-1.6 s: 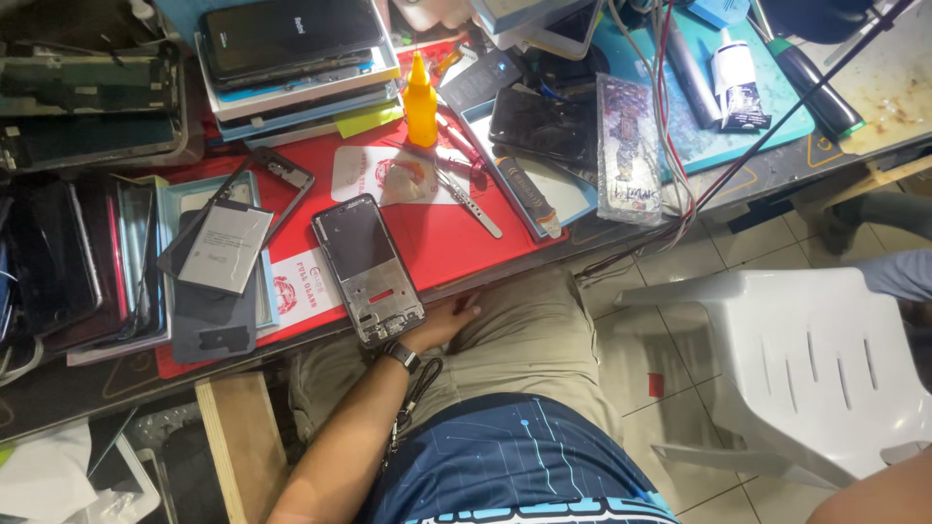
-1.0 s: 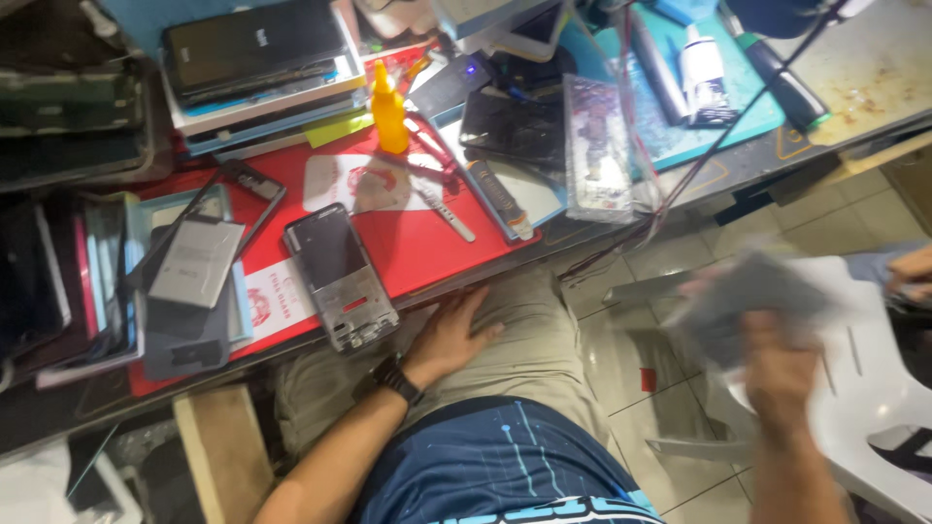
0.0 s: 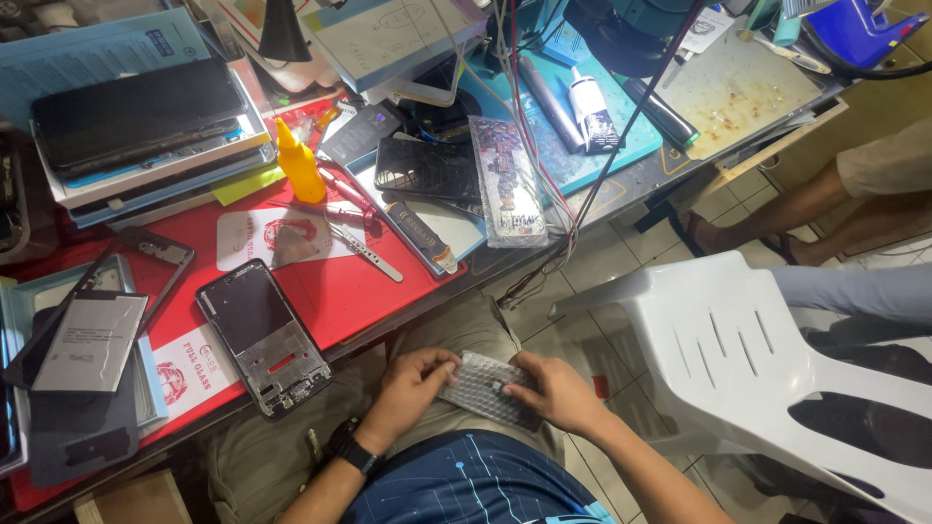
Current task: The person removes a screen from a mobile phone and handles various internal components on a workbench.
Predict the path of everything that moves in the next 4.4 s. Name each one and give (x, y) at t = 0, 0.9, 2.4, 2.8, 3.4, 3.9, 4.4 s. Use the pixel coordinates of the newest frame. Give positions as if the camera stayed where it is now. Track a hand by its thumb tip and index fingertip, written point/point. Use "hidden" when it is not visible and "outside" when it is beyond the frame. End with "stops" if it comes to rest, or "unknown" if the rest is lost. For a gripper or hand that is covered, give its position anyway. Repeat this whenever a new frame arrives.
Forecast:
replacement phone screen: hidden hidden (257, 409) (292, 408) (347, 404) (363, 391) (380, 380)
bubble wrap sleeve: (491, 390) (492, 390) (550, 286) (411, 152) (399, 146) stops
left hand: (453, 367)/(460, 364) (454, 372)/(453, 369) (234, 418)/(177, 393) (274, 396)/(252, 367) (326, 397)/(312, 365) (384, 467)/(297, 430) (399, 464)/(380, 452)
right hand: (505, 391)/(514, 372) (514, 384)/(513, 368) (591, 284)/(576, 268) (441, 139)/(446, 105) (411, 359)/(361, 359) (432, 367)/(383, 369) (438, 379)/(397, 358)

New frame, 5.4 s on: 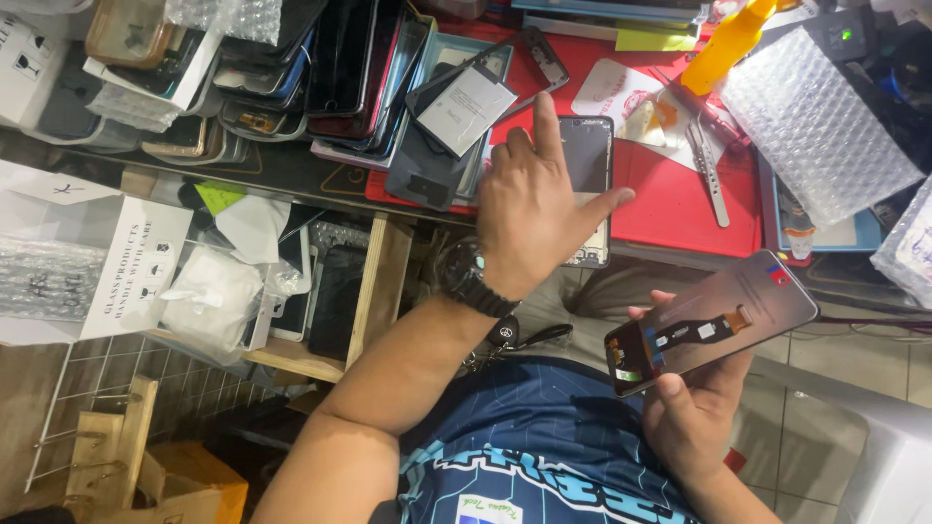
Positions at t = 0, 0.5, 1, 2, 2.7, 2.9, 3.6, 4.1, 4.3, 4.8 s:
phone chassis frame: (588, 182) (602, 193) (615, 220) (589, 217) (605, 230) (599, 228) (594, 235) (607, 251) (603, 249) (618, 257)
replacement phone screen: (709, 323) (698, 324) (687, 300) (685, 283) (693, 284) (694, 287) (686, 292) (680, 273) (675, 274) (683, 260)
left hand: (625, 196)/(535, 88) (616, 170)/(570, 106) (608, 201)/(584, 145) (609, 256)/(572, 146) (613, 267)/(591, 161) (608, 262)/(581, 157) (610, 272)/(582, 167) (623, 286)/(598, 185) (624, 284)/(596, 184) (632, 289)/(607, 194)
right hand: (665, 374)/(725, 294) (670, 378)/(711, 296) (673, 353)/(732, 254) (664, 350)/(824, 254) (674, 348)/(841, 253) (675, 353)/(843, 258) (671, 355)/(849, 267) (659, 335)/(828, 248) (659, 336)/(819, 245) (663, 304)/(805, 222)

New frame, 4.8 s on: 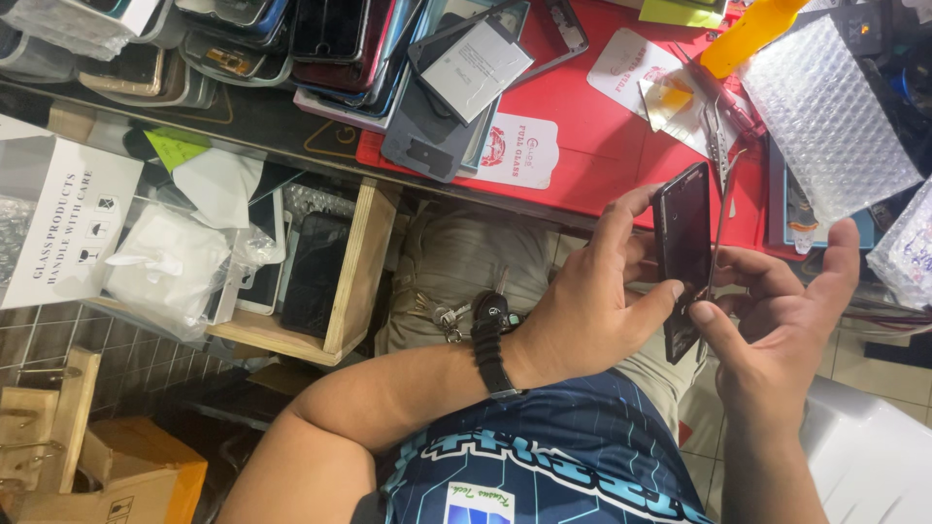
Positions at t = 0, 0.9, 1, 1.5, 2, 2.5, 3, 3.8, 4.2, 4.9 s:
phone chassis frame: (684, 259) (671, 257) (671, 257) (676, 260) (692, 256) (690, 260) (694, 272) (698, 268) (690, 269) (682, 289)
replacement phone screen: (717, 262) (691, 266) (689, 266) (694, 263) (710, 261) (706, 260) (708, 271) (713, 268) (701, 271) (689, 292)
left hand: (678, 291)/(659, 189) (674, 285)/(657, 189) (674, 284)/(657, 187) (679, 286)/(653, 181) (668, 352)/(641, 195) (659, 343)/(646, 216) (666, 356)/(653, 228) (650, 355)/(664, 227) (644, 342)/(668, 237) (677, 325)/(679, 218)
right hand: (696, 306)/(843, 233) (679, 314)/(825, 229) (677, 313)/(817, 227) (691, 299)/(798, 230) (693, 299)/(785, 235) (685, 312)/(782, 245) (681, 330)/(800, 261) (669, 332)/(808, 270) (660, 330)/(754, 265) (658, 348)/(701, 285)

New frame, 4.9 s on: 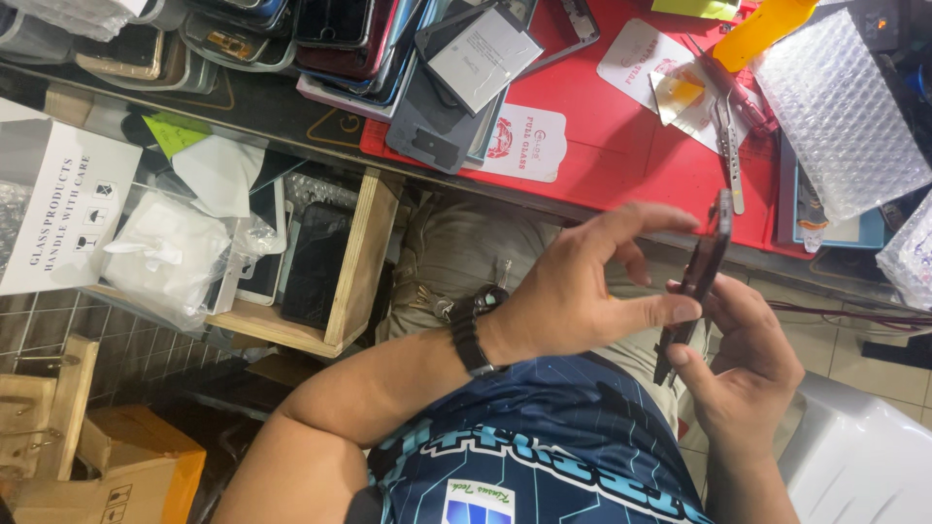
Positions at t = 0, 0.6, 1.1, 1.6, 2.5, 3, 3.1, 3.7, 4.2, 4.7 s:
phone chassis frame: (693, 287) (663, 278) (658, 259) (674, 264) (698, 284) (701, 295) (705, 295) (697, 285) (699, 284) (740, 277)
replacement phone screen: (700, 290) (667, 281) (666, 254) (678, 261) hidden hidden hidden hidden hidden hidden
left hand: (688, 323)/(695, 214) (670, 295)/(696, 195) (625, 197)/(628, 158) (634, 200)/(620, 164) (673, 374)/(685, 340) (671, 364)/(675, 348) (672, 368)/(677, 350) (683, 392)/(661, 240) (680, 390)/(654, 229) (661, 370)/(688, 340)
right hand: (665, 346)/(712, 283) (625, 345)/(676, 278) (652, 332)/(723, 292) (700, 312)/(729, 295) (719, 337)/(699, 285) (722, 346)/(699, 300) (721, 346)/(702, 301) (704, 346)/(709, 267) (702, 349)/(710, 263) (743, 330)/(738, 253)

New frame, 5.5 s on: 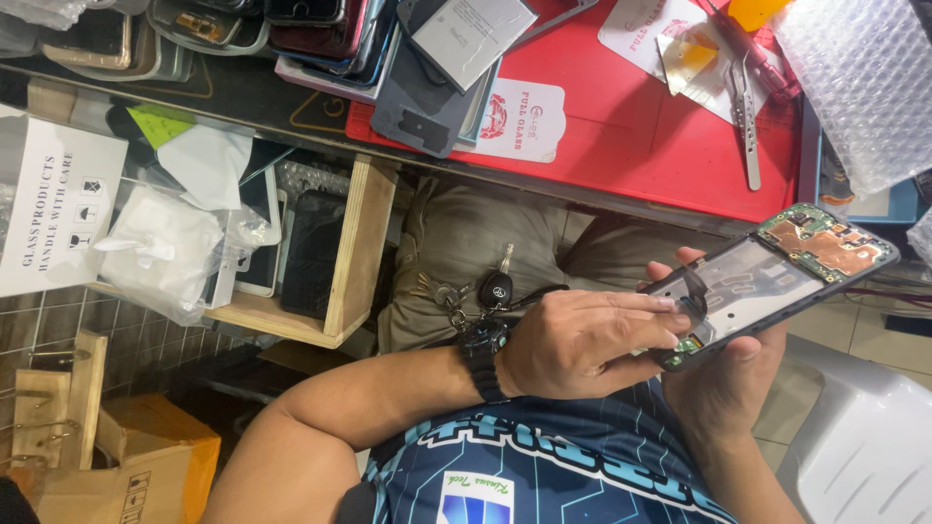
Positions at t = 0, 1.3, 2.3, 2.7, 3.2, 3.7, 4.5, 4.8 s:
phone chassis frame: (765, 284) (741, 286) (746, 294) (742, 293) (746, 292) (749, 294) (744, 294) (741, 295)
left hand: (654, 367)/(672, 338) (646, 355)/(653, 333) (643, 352)/(647, 328) (643, 344)/(652, 325) (641, 343)/(649, 324) (641, 342)/(648, 317) (642, 343)/(645, 323) (642, 341)/(644, 326)
right hand: (752, 347)/(738, 258) (727, 341)/(723, 259) (727, 350)/(716, 268) (724, 350)/(718, 270) (721, 346)/(728, 273) (715, 345)/(740, 276) stops

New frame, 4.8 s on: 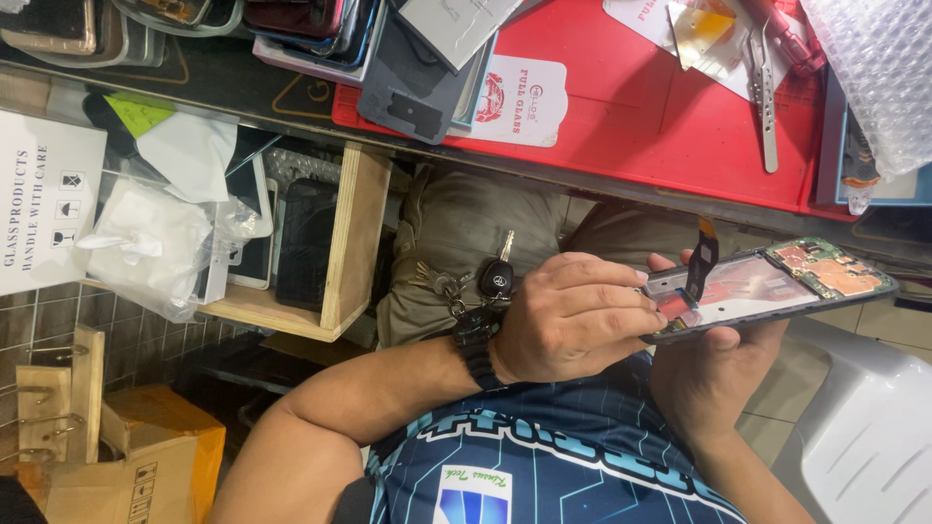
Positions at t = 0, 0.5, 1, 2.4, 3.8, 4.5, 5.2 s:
phone chassis frame: (763, 290) (754, 286) (759, 287) (767, 292) (775, 299) (681, 302) (646, 291)
left hand: (653, 337)/(655, 323) (662, 358)/(660, 327) (667, 362)/(662, 335) (657, 372)/(673, 346) (650, 371)/(664, 363) (657, 335)/(648, 302) (646, 298)/(634, 266)
right hand: (728, 342)/(756, 268) (743, 341)/(741, 262) (735, 345)/(748, 264) (738, 356)/(732, 268) (731, 363)/(749, 269) (702, 362)/(678, 279) (650, 338)/(658, 259)

